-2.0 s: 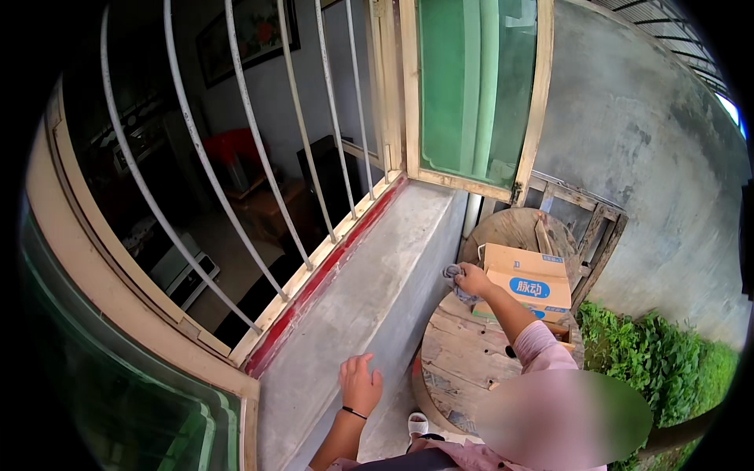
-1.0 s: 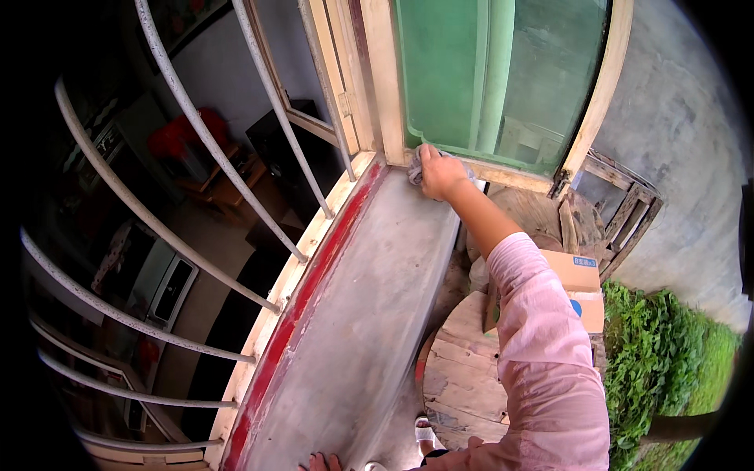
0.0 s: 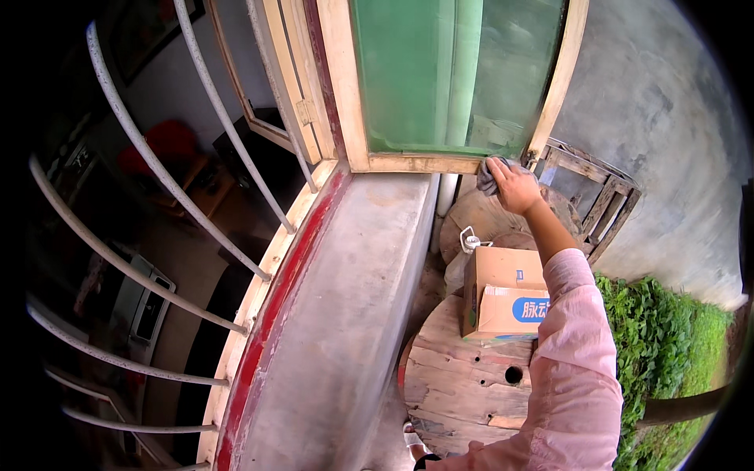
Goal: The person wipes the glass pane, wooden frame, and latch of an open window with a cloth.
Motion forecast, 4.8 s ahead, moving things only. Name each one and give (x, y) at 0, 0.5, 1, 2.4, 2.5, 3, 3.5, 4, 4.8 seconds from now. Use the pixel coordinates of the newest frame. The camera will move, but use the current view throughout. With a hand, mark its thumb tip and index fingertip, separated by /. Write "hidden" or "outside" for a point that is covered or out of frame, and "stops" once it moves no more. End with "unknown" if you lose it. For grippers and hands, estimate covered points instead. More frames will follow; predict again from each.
grey cleaning cloth: (491, 175) (475, 173) (493, 176) (498, 249) (502, 267) (710, 227) hidden hidden hidden
tall wood-framed green glass window sash: (454, 71) (454, 71) (454, 71) outside outside outside outside outside outside
left hand: outside outside/(315, 470) outside/(300, 470) (398, 434)/(365, 414) (420, 387)/(401, 364) (426, 261)/(433, 269) (451, 243)/(476, 245) (451, 248)/(475, 242) (457, 251)/(473, 243)
right hand: (503, 189)/(492, 160) (476, 183)/(482, 165) (501, 185)/(500, 164) (505, 251)/(503, 230) (510, 273)/(507, 253) (722, 225)/(713, 169) unknown

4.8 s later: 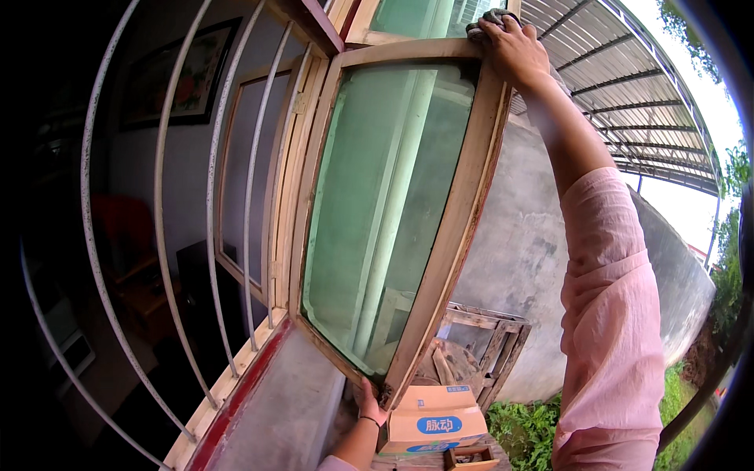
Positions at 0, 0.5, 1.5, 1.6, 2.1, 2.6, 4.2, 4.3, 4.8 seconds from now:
grey cleaning cloth: (491, 26) (480, 117) (423, 293) (417, 336) (404, 361) (451, 440) (370, 61) (385, 50) (360, 53)
tall wood-framed green glass window sash: (386, 214) (381, 215) (383, 219) (386, 222) (372, 289) (375, 277) (383, 208) (385, 207) (377, 215)
left hand: (363, 379)/(375, 377) (362, 376)/(376, 375) (362, 371)/(381, 367) (365, 371)/(387, 366) (363, 367)/(389, 365) (370, 366)/(386, 374) (395, 367)/(393, 368) (397, 367)/(395, 369) (398, 371)/(402, 372)
right hand: (491, 39)/(480, 10) (466, 138)/(467, 130) (419, 315)/(416, 306) (410, 354)/(408, 346) (401, 381)/(401, 377) (460, 436)/(441, 425) (384, 64)/(373, 49) (397, 54)/(389, 38) (358, 74)/(345, 50)

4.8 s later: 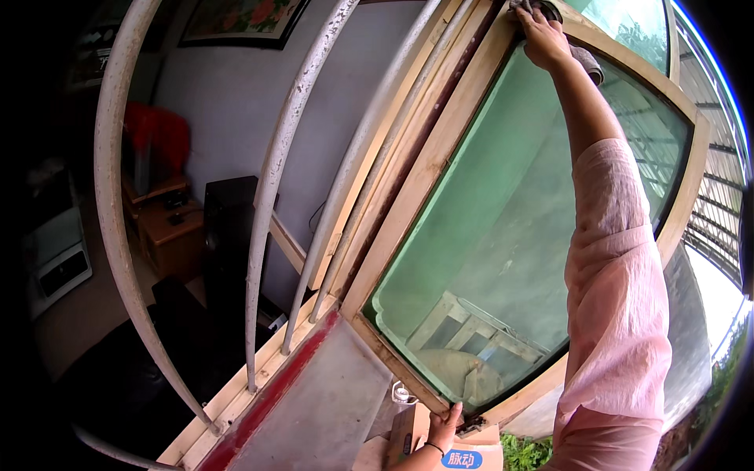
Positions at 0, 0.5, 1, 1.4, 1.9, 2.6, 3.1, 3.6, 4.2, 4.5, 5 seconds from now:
grey cleaning cloth: (544, 19) (621, 70) (584, 46) (503, 96) (379, 318) (401, 359) (455, 406) (471, 235) (419, 155) (365, 251) (341, 302)
tall wood-framed green glass window sash: (518, 224) (539, 226) (543, 223) (529, 241) (539, 229) (526, 271) (530, 242) (504, 278) stops
left hand: (459, 405)/(458, 405) (454, 403)/(450, 403) (459, 400)/(449, 399) (461, 396)/(452, 391) (452, 399)/(449, 393) (459, 405)/(458, 397) (461, 408)/(452, 391) (425, 403)/(419, 388) (381, 404)/(375, 388) stops
right hand: (535, 40)/(524, 7) (635, 98)/(611, 73) (608, 68)/(592, 37) (476, 116)/(476, 93) (377, 334)/(377, 326) (407, 381)/(399, 363) (466, 404)/(456, 394) (465, 211)/(459, 194) (386, 174)/(394, 173) (338, 271)/(345, 265) (344, 328)/(334, 303)

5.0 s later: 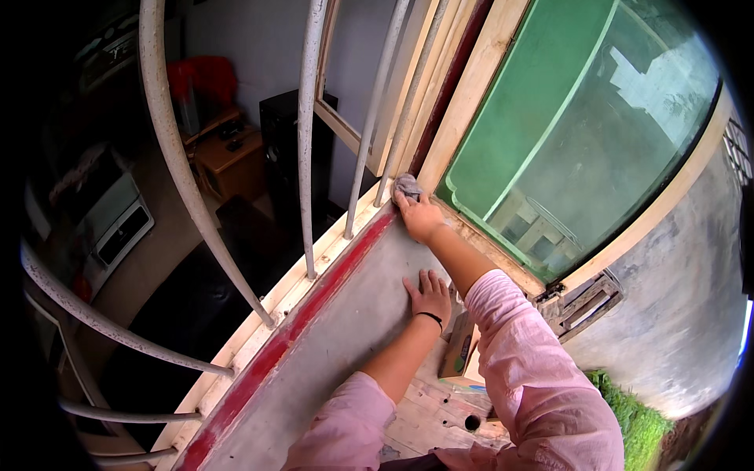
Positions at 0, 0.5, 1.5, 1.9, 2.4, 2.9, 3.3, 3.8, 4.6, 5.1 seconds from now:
grey cleaning cloth: (409, 190) (465, 238) (542, 252) (507, 244) (468, 269) (470, 203) (493, 233) (465, 220) (515, 242) (486, 226)
tall wood-framed green glass window sash: (577, 130) (577, 130) (577, 130) (577, 130) (577, 130) (577, 130) (557, 172) (548, 175) (550, 176) (538, 173)
right hand: (412, 217)/(402, 191) (474, 240)/(463, 223) (538, 275)/(542, 252) (521, 250)/(520, 240) (483, 252)/(474, 250) (430, 211)/(423, 202) (490, 242)/(483, 233) (468, 231)/(463, 223) (514, 248)/(510, 239) (482, 239)/(477, 230)

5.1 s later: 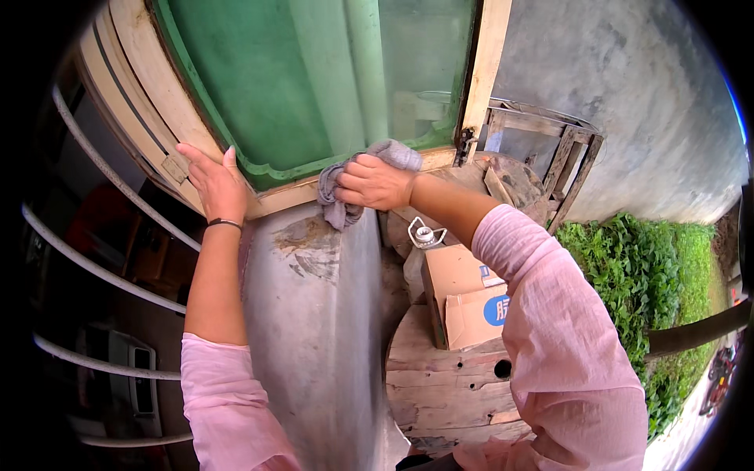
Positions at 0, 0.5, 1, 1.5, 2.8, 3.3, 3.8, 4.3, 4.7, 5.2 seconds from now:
grey cleaning cloth: (353, 179) (531, 198) (549, 361) (488, 469) (366, 407) (549, 442) (611, 463) (590, 422) (366, 351) (539, 363)
tall wood-framed green glass window sash: (336, 77) (344, 40) outside stops
left hand: (232, 148)/(180, 148) (242, 145)/(189, 141) (482, 317)/(468, 300) (480, 470)/(469, 465) outside outside outside outside outside outside
right hand: (358, 197)/(346, 192) (513, 228)/(510, 221) (570, 349)/(552, 338) (503, 454)/(477, 462) (368, 402)/(358, 385) (567, 434)/(565, 424) (637, 447)/(632, 444) (617, 415)/(600, 381) (386, 358)/(338, 320) (531, 367)/(509, 351)

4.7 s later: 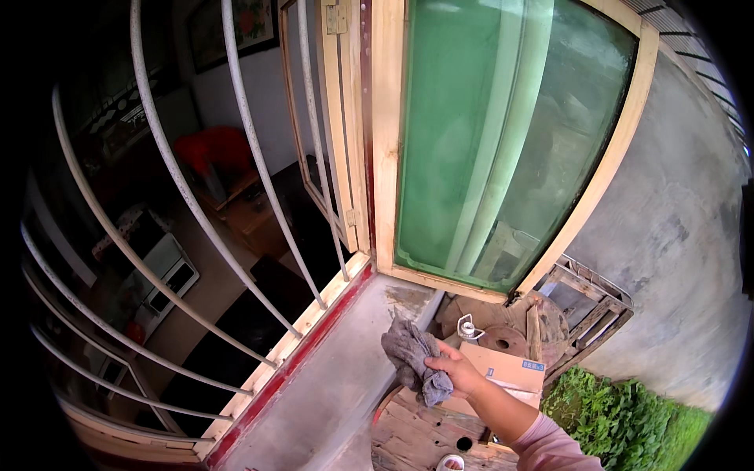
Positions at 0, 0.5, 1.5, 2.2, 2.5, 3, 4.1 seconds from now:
grey cleaning cloth: (417, 359) (480, 420) (538, 242) (544, 193) (524, 169) (412, 71) (587, 82)
tall wood-framed green glass window sash: (501, 141) (501, 141) (501, 141) (501, 141) (501, 141) (501, 141) (488, 156)
left hand: outside/(251, 470) outside/(317, 465) (496, 193)/(527, 198) (533, 226)/(522, 194) (497, 176)/(477, 152) (385, 43)/(396, 48) (622, 99)/(614, 80)
right hand: (424, 364)/(412, 344) (475, 418)/(469, 406) (567, 216)/(540, 220) (556, 120)/(543, 124) (550, 143)/(538, 152) (562, 103)/(560, 111) (646, 82)/(638, 99)

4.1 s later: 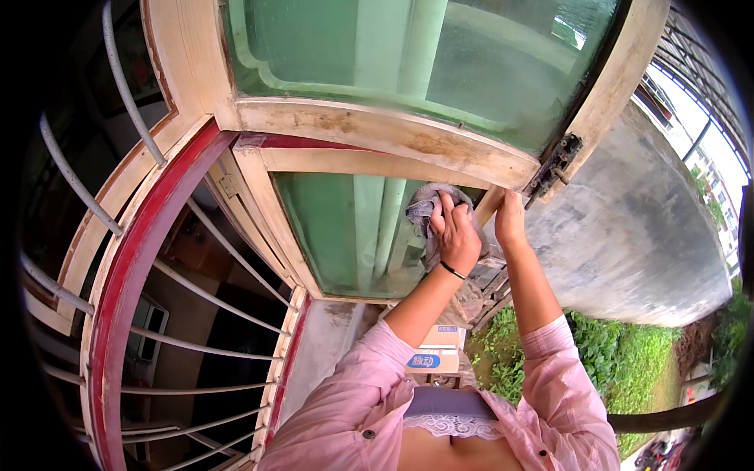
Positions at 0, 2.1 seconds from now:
grey cleaning cloth: (434, 212) (433, 239)
left hand: (467, 218)/(461, 206) (462, 258)/(452, 236)
right hand: (505, 187)/(497, 192) (509, 207)/(510, 192)

